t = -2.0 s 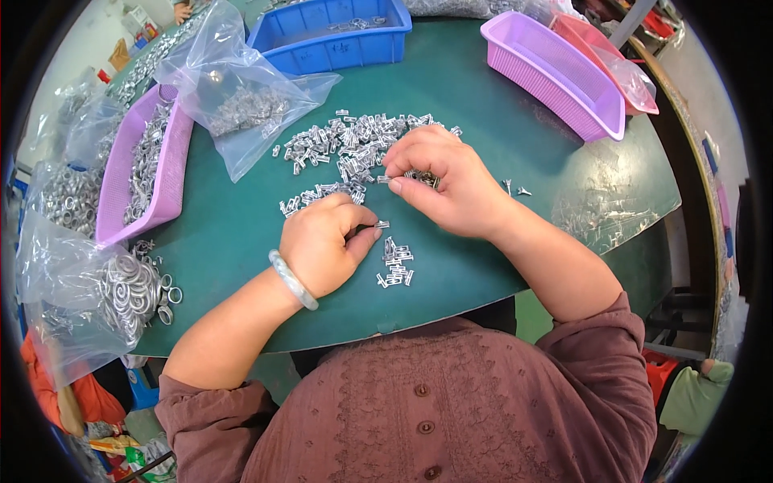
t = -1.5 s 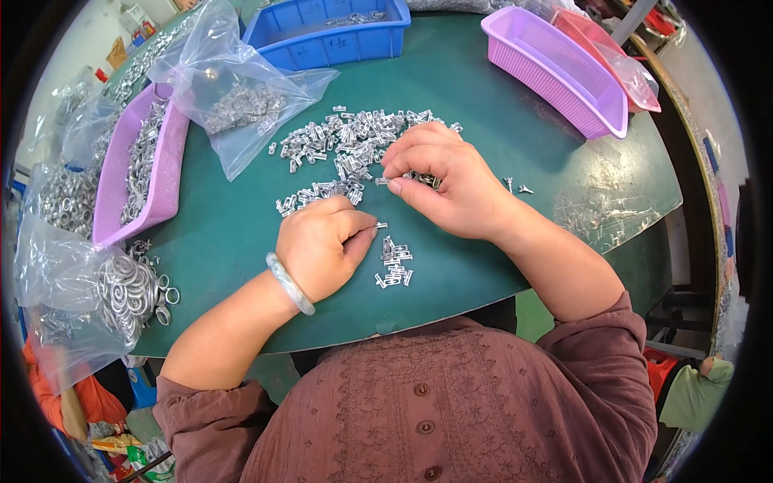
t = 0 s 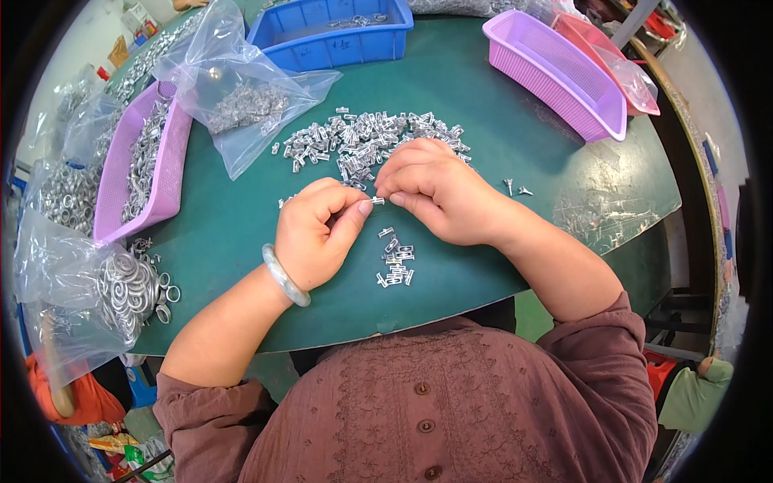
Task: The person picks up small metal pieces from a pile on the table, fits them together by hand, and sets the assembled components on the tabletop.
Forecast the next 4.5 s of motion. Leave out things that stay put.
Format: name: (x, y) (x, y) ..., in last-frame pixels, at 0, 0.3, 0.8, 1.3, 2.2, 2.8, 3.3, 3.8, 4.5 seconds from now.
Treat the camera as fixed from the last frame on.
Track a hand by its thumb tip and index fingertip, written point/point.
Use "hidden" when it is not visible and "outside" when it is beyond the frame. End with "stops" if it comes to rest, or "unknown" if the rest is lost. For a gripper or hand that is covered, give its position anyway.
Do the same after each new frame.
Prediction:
small silver metal piece: (378, 200) (379, 204) (380, 204) (386, 219) (403, 235) hidden hidden hidden hidden
small silver metal piece: hidden hidden hidden (393, 179) (390, 196) (379, 220) (394, 242) hidden hidden
left hand: (367, 208)/(365, 206) (366, 208)/(365, 209) (367, 214)/(369, 210) (371, 227)/(375, 219) (353, 215)/(362, 201) (370, 230)/(368, 217) (375, 250)/(380, 237) (343, 216)/(350, 205) (364, 217)/(362, 210)
right hand: (393, 204)/(388, 198) (393, 207)/(388, 202) (395, 206)/(390, 202) (409, 182)/(400, 175) (402, 200)/(400, 191) (388, 221)/(391, 216) (388, 202)/(369, 185) (388, 209)/(394, 199) (390, 207)/(385, 199)

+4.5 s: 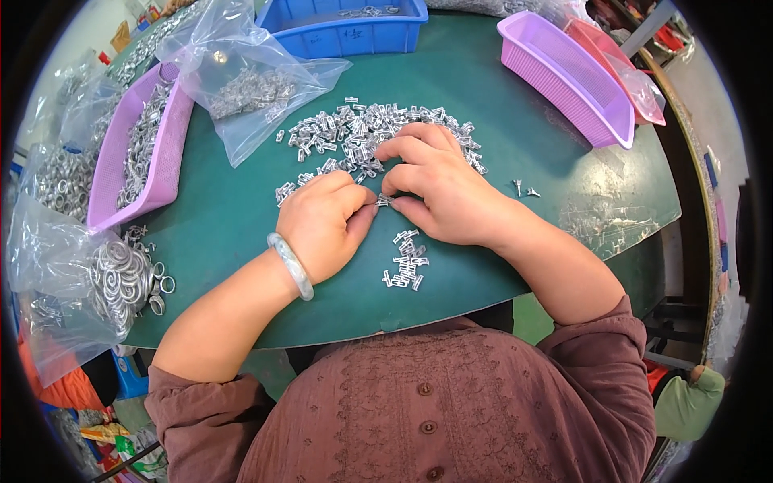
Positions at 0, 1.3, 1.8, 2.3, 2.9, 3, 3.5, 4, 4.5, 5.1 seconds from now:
small silver metal piece: (383, 202) (381, 219) (384, 219) (385, 218) (382, 219) (383, 219) (389, 227) stops
small silver metal piece: hidden hidden (389, 200) (386, 204) (385, 205) (385, 205) (388, 216) stops
left hand: (370, 210)/(368, 203) (371, 231)/(365, 214) (367, 225)/(367, 220) (370, 226)/(366, 219) (368, 222)/(366, 219) (367, 223)/(366, 219) (359, 230)/(373, 219) (347, 201)/(355, 181) (347, 200)/(355, 191) (329, 189)/(341, 179)
right hand: (397, 202)/(392, 193) (391, 218)/(392, 211) (404, 206)/(401, 199) (398, 203)/(396, 199) (396, 208)/(398, 203) (397, 207)/(397, 201) (408, 202)/(398, 200) (399, 188)/(388, 174) (384, 186)/(381, 176) (377, 163)/(372, 163)

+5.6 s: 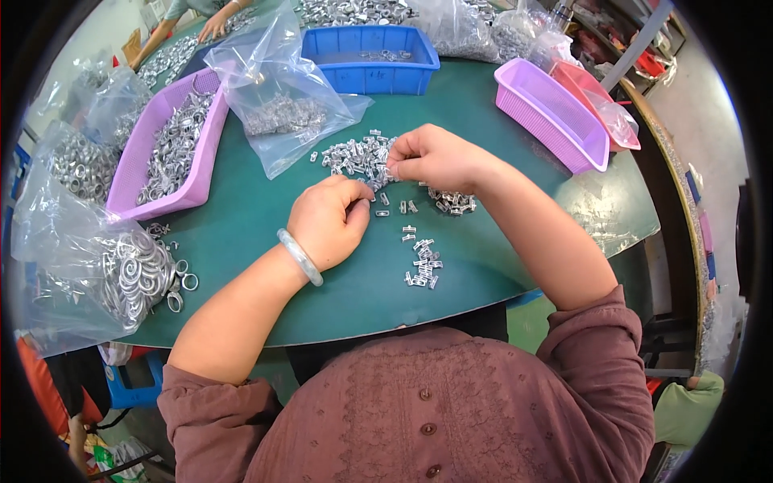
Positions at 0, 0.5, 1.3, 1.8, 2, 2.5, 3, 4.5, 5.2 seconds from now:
small silver metal piece: (382, 213) (382, 213) (383, 221) hidden hidden hidden hidden (393, 235) (401, 255)
left hand: (364, 201)/(369, 194) (365, 206)/(368, 199) (370, 226)/(373, 215) (343, 210)/(340, 197) (343, 207)/(346, 193) (378, 219)/(375, 204) (380, 226)/(375, 212) (378, 244)/(377, 235) (384, 253)/(384, 242)
right hand: (392, 172)/(393, 171) (402, 105)/(399, 97) (394, 229)/(397, 224) (342, 215)/(348, 207) (345, 205)/(351, 192) (358, 211)/(351, 199) (345, 223)/(346, 193) (404, 245)/(404, 234) (416, 215)/(414, 208)

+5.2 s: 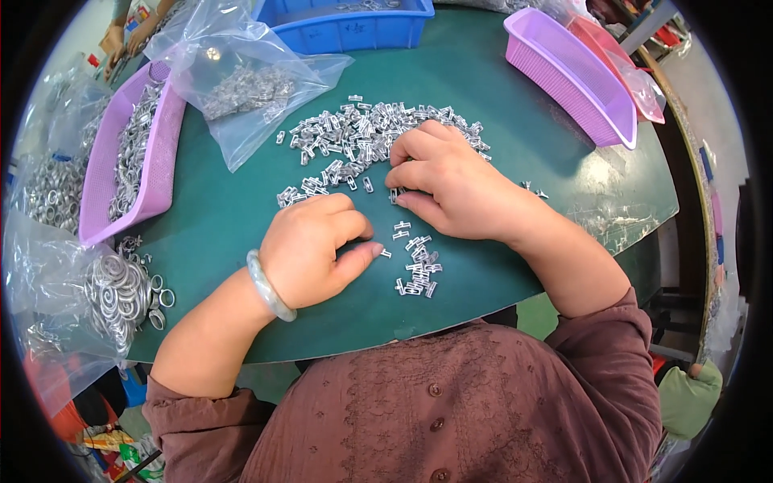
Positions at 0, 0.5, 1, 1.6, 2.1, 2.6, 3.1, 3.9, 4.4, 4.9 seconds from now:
small silver metal piece: (394, 196) (370, 215) (370, 222) (371, 222) (371, 220) (387, 235) stops
small silver metal piece: hidden hidden hidden hidden hidden (393, 201) (376, 210) (377, 213) (384, 217) (387, 218)
left hand: (366, 249)/(364, 237) (358, 224)/(360, 212) (352, 221)/(359, 213) (350, 229)/(357, 217) (358, 229)/(359, 218) (365, 236)/(370, 219) (361, 220)/(360, 215) (350, 214)/(360, 207) (347, 222)/(365, 215) (351, 212)/(355, 201)
right hand: (402, 200)/(399, 191) (382, 215)/(386, 208) (396, 209)/(389, 208) (383, 228)/(387, 221) (395, 207)/(392, 201) (406, 201)/(400, 196) (389, 215)/(384, 202) (392, 211)/(396, 211) (377, 194)/(382, 186) (381, 197)/(378, 194)

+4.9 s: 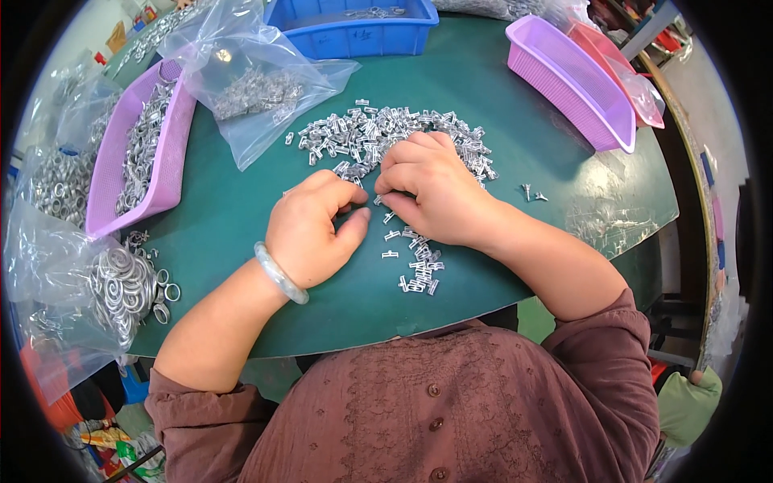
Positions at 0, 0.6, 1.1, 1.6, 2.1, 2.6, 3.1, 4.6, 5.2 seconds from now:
small silver metal piece: (377, 199) (373, 205) (374, 207) (392, 227) (391, 227) (391, 227) (391, 227) (391, 227) hidden
small silver metal piece: hidden hidden hidden hidden hidden hidden (396, 179) (382, 210) (395, 231)
left hand: (357, 212)/(361, 202) (354, 211)/(360, 203) (355, 217)/(361, 204) (365, 231)/(376, 222) (333, 195)/(345, 174) (336, 203)/(351, 194) (340, 204)/(355, 195) (358, 218)/(366, 201) (372, 235)/(382, 224)
right hand: (386, 198)/(383, 196) (394, 200)/(385, 194) (389, 204)/(383, 202) (398, 198)/(388, 191) (399, 179)/(385, 177) (408, 178)/(405, 173) (404, 177)/(403, 177) (396, 211)/(393, 206) (393, 197)/(391, 188)

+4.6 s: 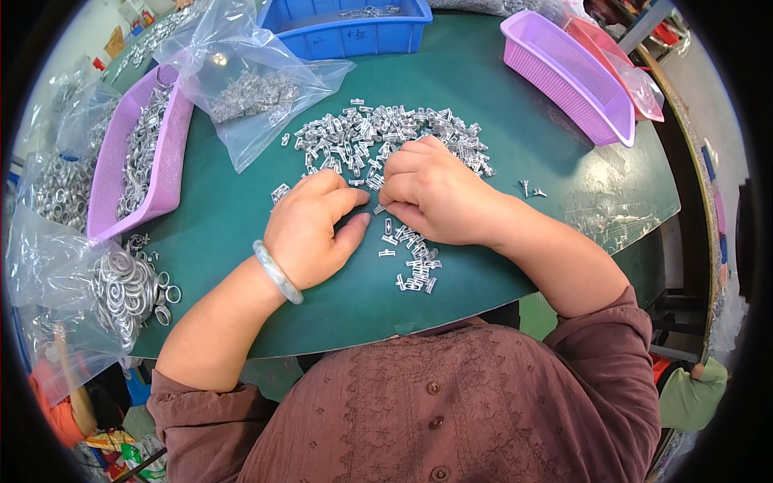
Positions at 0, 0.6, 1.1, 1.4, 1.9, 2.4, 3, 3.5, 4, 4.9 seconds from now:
small silver metal piece: (379, 209) (392, 229) hidden hidden hidden hidden hidden hidden hidden hidden
small silver metal piece: hidden hidden (392, 188) (394, 186) (392, 206) (393, 225) (393, 226) (393, 226) hidden hidden
small silver metal piece: hidden hidden (383, 196) (383, 196) (383, 196) (384, 197) (390, 195) (378, 211) (390, 223) (390, 223)
small silver metal piece: hidden hidden hidden hidden hidden hidden hidden hidden (367, 183) (376, 207)
left hand: (355, 217)/(362, 200) (369, 234)/(379, 223) (353, 215)/(366, 199) (353, 214)/(365, 198) (354, 215)/(366, 201) (351, 229)/(380, 220) (345, 213)/(365, 192) (361, 223)/(367, 204) (360, 223)/(373, 215) (362, 215)/(363, 206)
right hand: (393, 209)/(390, 205) (389, 196)/(387, 187) (407, 186)/(397, 185) (407, 183)/(402, 185) (406, 202)/(405, 204) (390, 205)/(389, 197) (402, 198)/(396, 193) (390, 211)/(390, 210) (377, 192)/(382, 186) (395, 203)/(389, 202)

